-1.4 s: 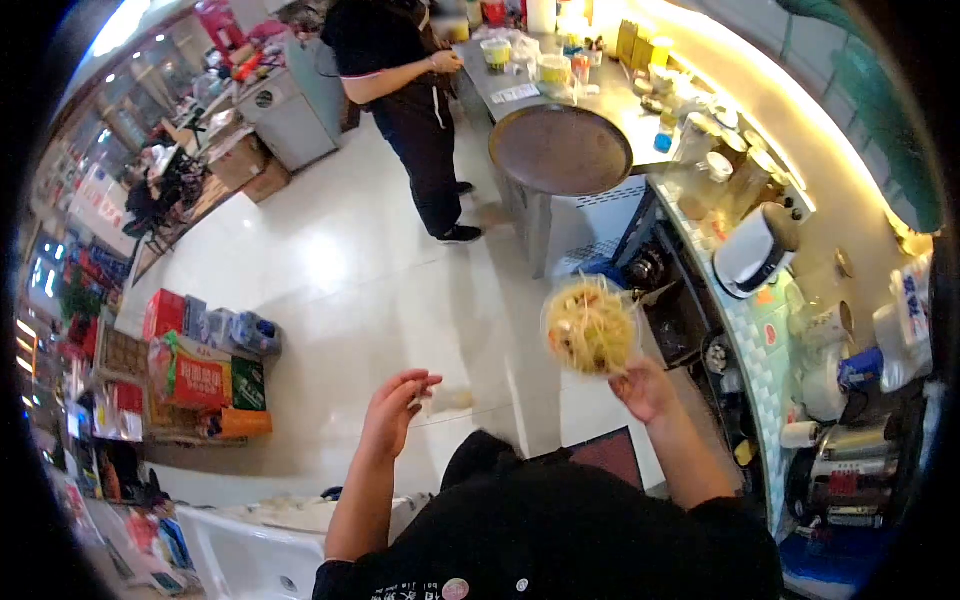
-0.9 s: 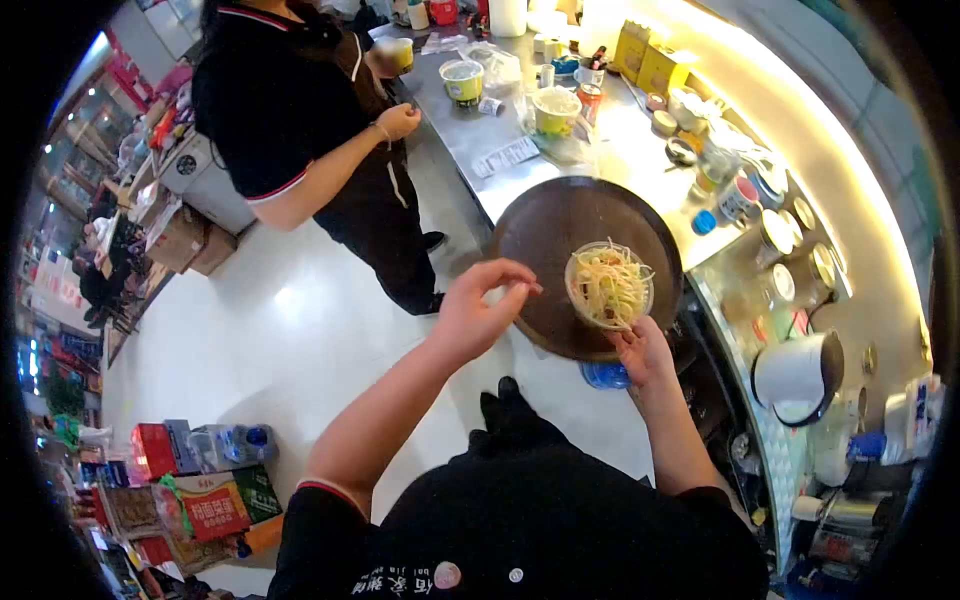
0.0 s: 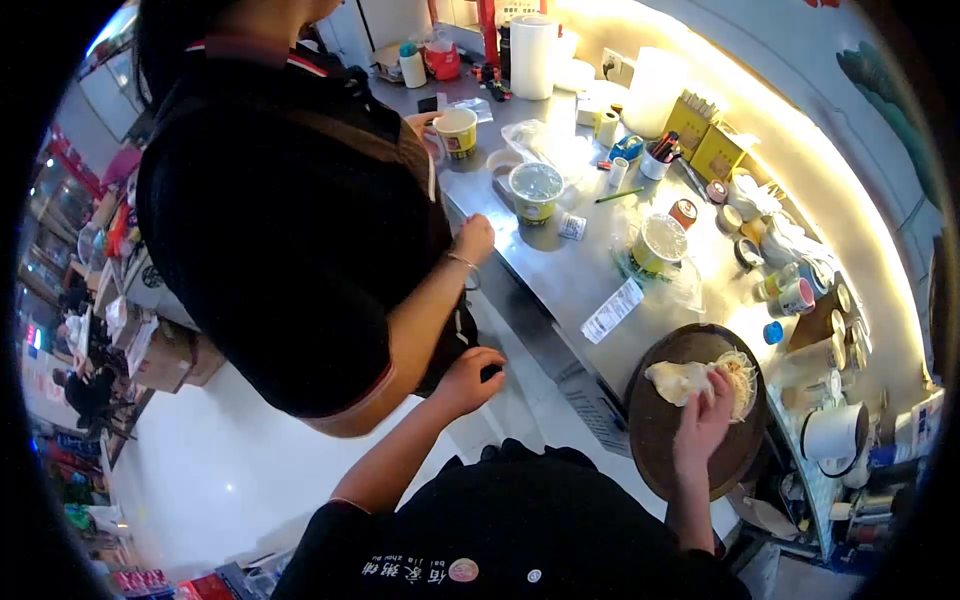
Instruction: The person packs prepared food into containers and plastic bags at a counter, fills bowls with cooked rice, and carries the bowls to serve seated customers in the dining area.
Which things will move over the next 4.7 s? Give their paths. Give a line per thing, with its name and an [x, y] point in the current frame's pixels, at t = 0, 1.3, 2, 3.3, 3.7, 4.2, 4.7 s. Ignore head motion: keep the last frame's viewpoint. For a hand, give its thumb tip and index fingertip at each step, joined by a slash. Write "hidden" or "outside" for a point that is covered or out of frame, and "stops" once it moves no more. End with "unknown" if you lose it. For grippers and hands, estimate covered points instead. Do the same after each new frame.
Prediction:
left hand: [502, 380]/[503, 367] [509, 229]/[507, 199] [460, 153]/[452, 126] stops
right hand: [698, 394]/[715, 373] [627, 298]/[627, 288] [572, 268]/[571, 259] [577, 287]/[578, 278] [583, 296]/[584, 288] [576, 288]/[577, 283] [578, 290]/[580, 281]

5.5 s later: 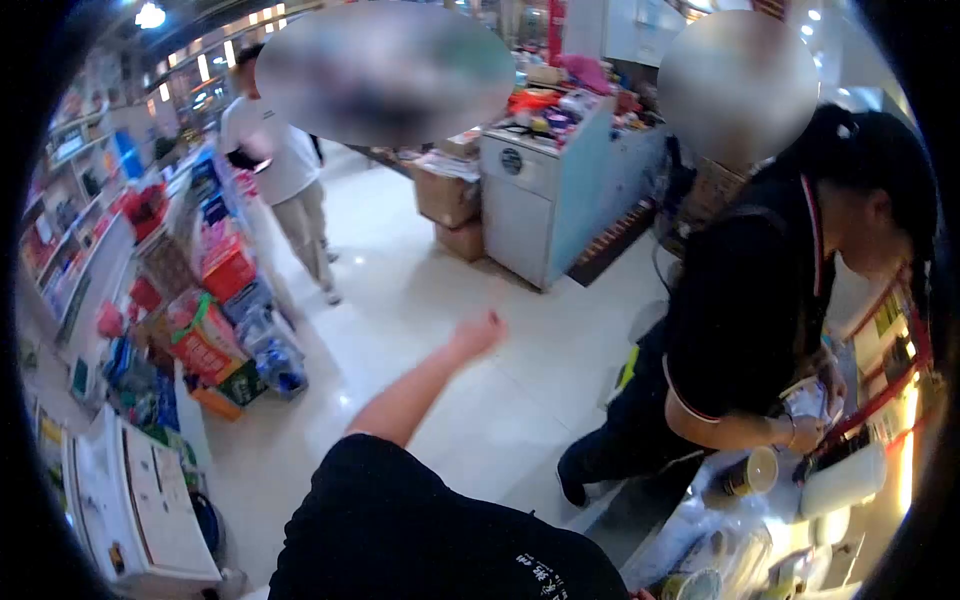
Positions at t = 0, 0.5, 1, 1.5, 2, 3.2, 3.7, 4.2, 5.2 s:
left hand: [497, 323]/[497, 289] [465, 395]/[472, 371] [548, 520]/[556, 516] [603, 581]/[611, 585] outside outside outside outside outside
right hand: [633, 594]/[636, 587] [620, 577]/[622, 570] outside outside outside outside unknown

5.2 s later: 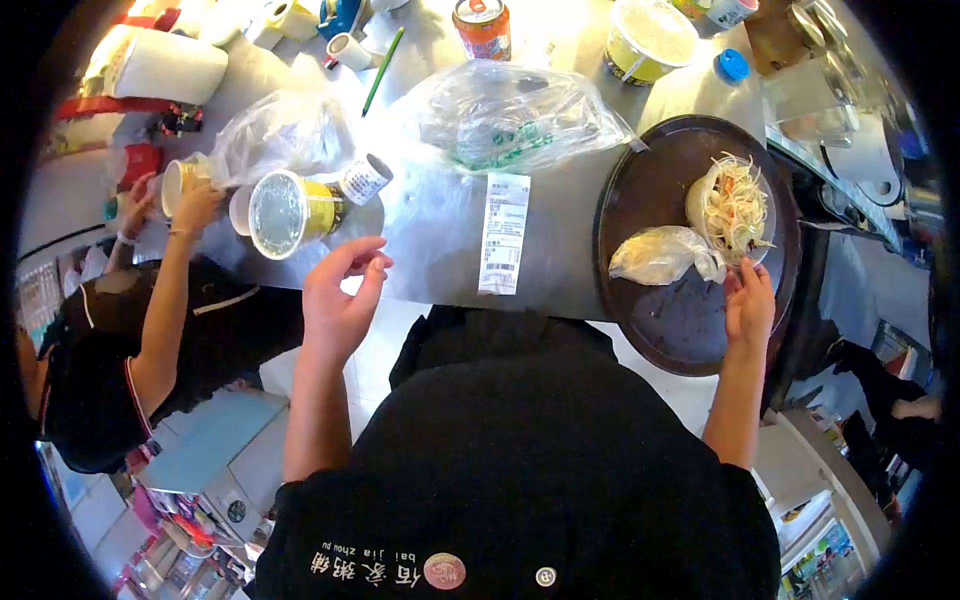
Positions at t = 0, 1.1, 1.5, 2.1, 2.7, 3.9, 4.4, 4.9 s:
lidded yellow tub of pale porridge: [648, 40] [640, 40] [629, 25] [471, 96] [485, 96] [485, 96] hidden hidden
clear takeaway bag with green print and receipt: [507, 117] [507, 117] [507, 117] [468, 117] [506, 136] [428, 92] [375, 96] [364, 94]
left hand: [374, 263]/[378, 245] [269, 243]/[228, 198] [386, 178]/[380, 142] [433, 149]/[420, 109] [418, 132]/[402, 110] [348, 122]/[324, 61] [351, 105]/[318, 40] [336, 111]/[300, 46]
right hand: [747, 259]/[749, 258] [622, 37]/outside [620, 34]/outside [458, 136]/[460, 33] [579, 121]/[601, 121] [451, 26]/outside [448, 68]/[437, 37] [436, 104]/[434, 87]

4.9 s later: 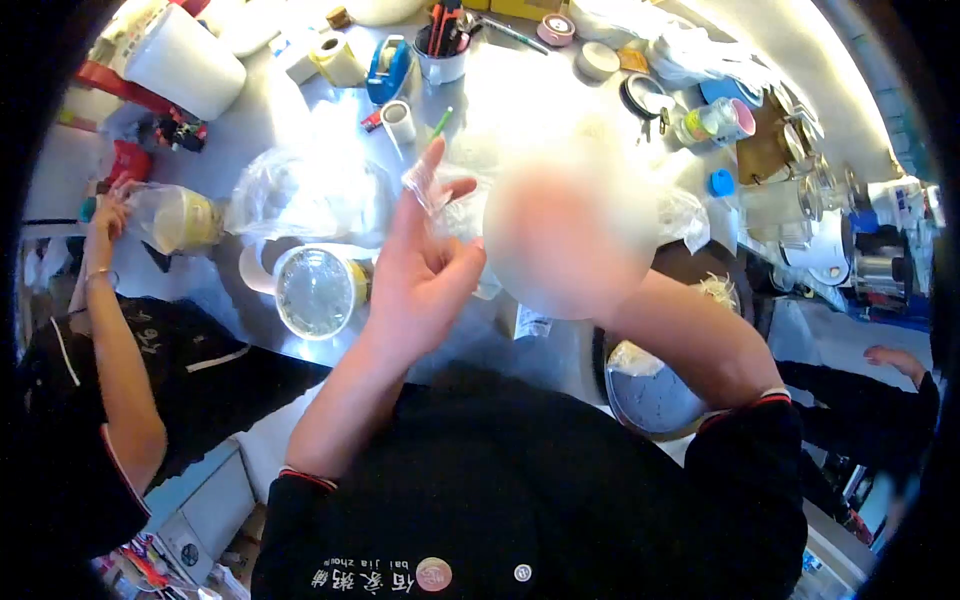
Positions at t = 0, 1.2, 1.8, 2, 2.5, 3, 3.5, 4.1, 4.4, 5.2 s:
pastry wrapped in a small plastic bag: [634, 358] [541, 260] [471, 239] [472, 227] [450, 188] [452, 186] hidden hidden hidden hidden
clear takeaway bag with green print and receipt: [465, 210] [478, 271] [489, 243] [521, 222] [487, 182] [506, 176] [558, 234] [621, 262] [609, 234] [509, 132]
orange soda can: hidden hidden [540, 237] [554, 216] [540, 188] [532, 178] [580, 226] [624, 260] [605, 231] [537, 145]
left hand: [475, 246]/[433, 148] [455, 254]/[435, 182] [444, 256]/[428, 185] [450, 255]/[434, 180] [440, 270]/[474, 215] [421, 254]/[445, 192] [446, 299]/[462, 250] [624, 210]/[655, 160] [510, 210]/[509, 131] [426, 288]/[477, 154]
right hand: [529, 239]/[525, 218] [606, 307]/[592, 294] [473, 166]/[499, 155] [497, 85]/[521, 83] outside outside [694, 230]/[685, 204] [693, 200]/[674, 146] [728, 205]/[713, 177] outside

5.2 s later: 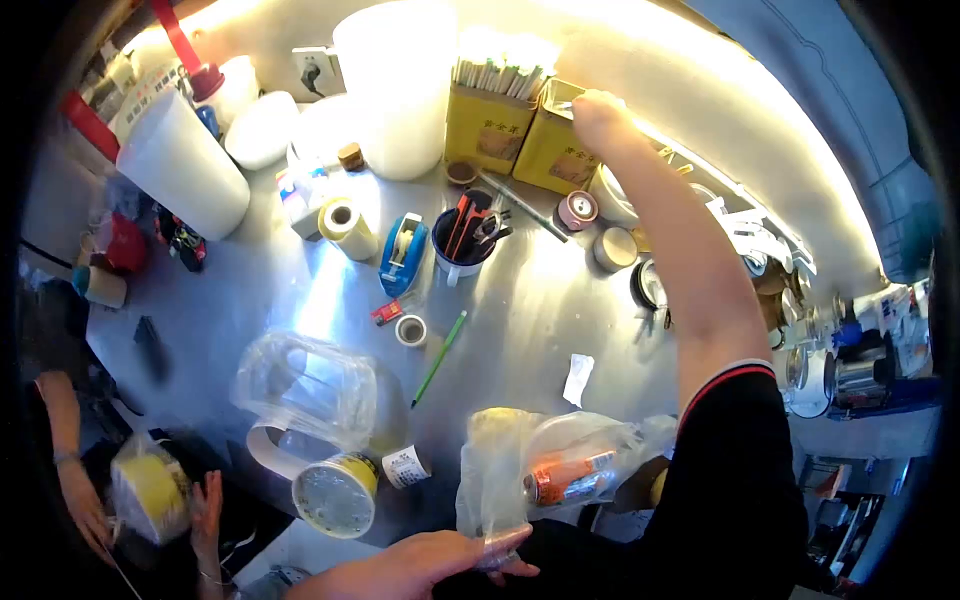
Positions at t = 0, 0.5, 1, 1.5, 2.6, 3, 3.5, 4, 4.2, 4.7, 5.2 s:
clear takeaway bag with green print and receipt: [547, 465] [554, 465] [545, 463] [545, 463] [573, 464] [583, 464] [575, 475] [567, 486] [541, 448] [537, 448] [533, 443]
orange soda can: [570, 478] [571, 474] [570, 474] [570, 501] hidden hidden hidden hidden [557, 475] stops
wrapped disposable chopsticks: [525, 207] [525, 207] [539, 208] [546, 439] hidden hidden hidden hidden hidden hidden hidden
left hand: outside/[528, 531] [488, 597]/[529, 523] outside/[535, 513] [482, 523]/[451, 435] unknown
right hand: [586, 118]/[586, 120] [585, 101]/[604, 114] [549, 248]/[553, 245] [631, 459]/[624, 440] unknown

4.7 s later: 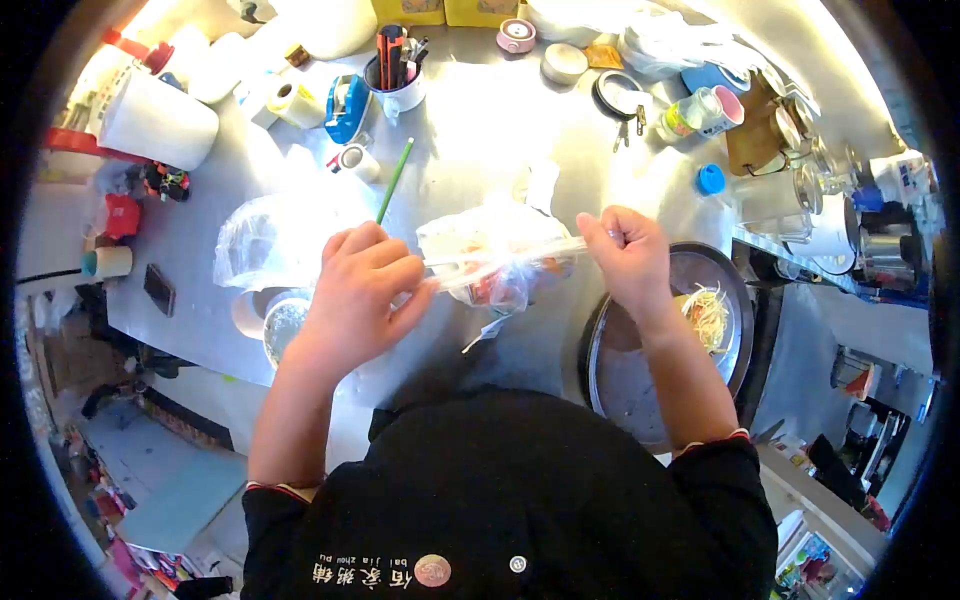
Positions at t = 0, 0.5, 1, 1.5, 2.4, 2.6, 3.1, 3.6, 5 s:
clear takeaway bag with green print and receipt: [495, 258] [494, 256] [512, 279] [500, 246] [506, 253] stops
left hand: [425, 287]/[402, 295] [404, 285]/[390, 296] [538, 245]/[559, 198] [442, 267]/[422, 286] [284, 154]/[282, 137] [278, 119]/[259, 103] [266, 138]/[260, 128] [280, 126]/[274, 113] [205, 170]/[207, 171]
right hand: [582, 221]/[617, 250] [590, 230]/[615, 257] [580, 225]/[555, 213] [574, 221]/[592, 240] [581, 172]/[575, 133] [381, 93]/[367, 71] [279, 118]/[279, 112] [286, 112]/[280, 103] [298, 108]/[312, 84]

